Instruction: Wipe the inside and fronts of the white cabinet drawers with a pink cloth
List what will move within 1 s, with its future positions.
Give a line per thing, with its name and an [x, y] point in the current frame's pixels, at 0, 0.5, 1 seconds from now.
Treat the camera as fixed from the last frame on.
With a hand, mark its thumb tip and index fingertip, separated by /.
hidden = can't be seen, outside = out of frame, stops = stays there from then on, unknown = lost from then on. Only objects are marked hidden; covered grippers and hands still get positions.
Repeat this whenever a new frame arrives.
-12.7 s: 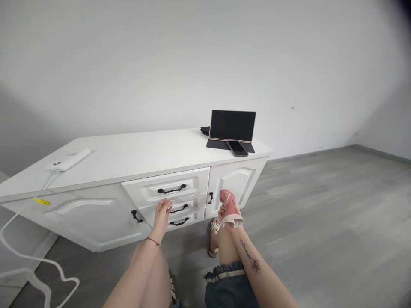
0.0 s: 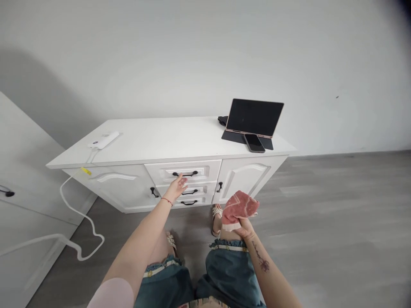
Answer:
left hand: [183, 176]/[182, 177] [183, 196]/[181, 196] [185, 196]/[184, 195]

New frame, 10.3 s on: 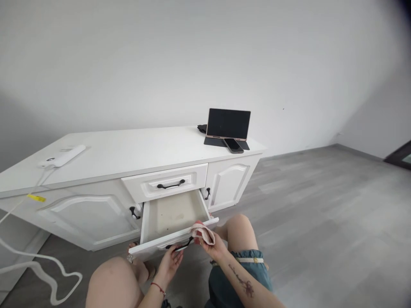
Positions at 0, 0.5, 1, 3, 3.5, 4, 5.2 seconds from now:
pink cloth: [203, 233] [233, 213] [235, 202] hidden hidden [221, 203] [238, 191]
white drawer with black handle: [170, 183] [170, 183] [170, 183] [170, 183] [170, 182] [169, 185] [170, 218]
white drawer with black handle: [177, 240] [178, 240] [176, 221] [175, 203] [175, 203] [175, 203] hidden
left hand: [178, 247]/[176, 245] [178, 245]/[175, 244] [175, 224]/[173, 225] [164, 212]/[160, 205] [167, 185]/[165, 184] [165, 187]/[166, 189] [169, 223]/[167, 222]
right hand: [204, 232]/[204, 228] [234, 211]/[231, 209] [236, 202]/[234, 200] unknown

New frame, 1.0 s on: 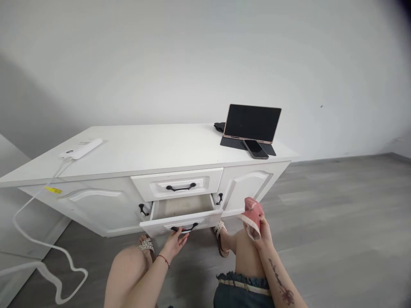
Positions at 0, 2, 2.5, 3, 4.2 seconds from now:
pink cloth: [252, 216] hidden hidden [236, 216] [261, 208]
white drawer with black handle: [180, 185] [180, 185] [180, 184] [179, 188] [178, 225]
white drawer with black handle: [183, 225] [183, 206] [183, 206] [183, 206] hidden
left hand: [183, 228]/[180, 228] [172, 216]/[168, 208] [176, 187]/[175, 186] [175, 189]/[175, 191] [176, 231]/[173, 230]

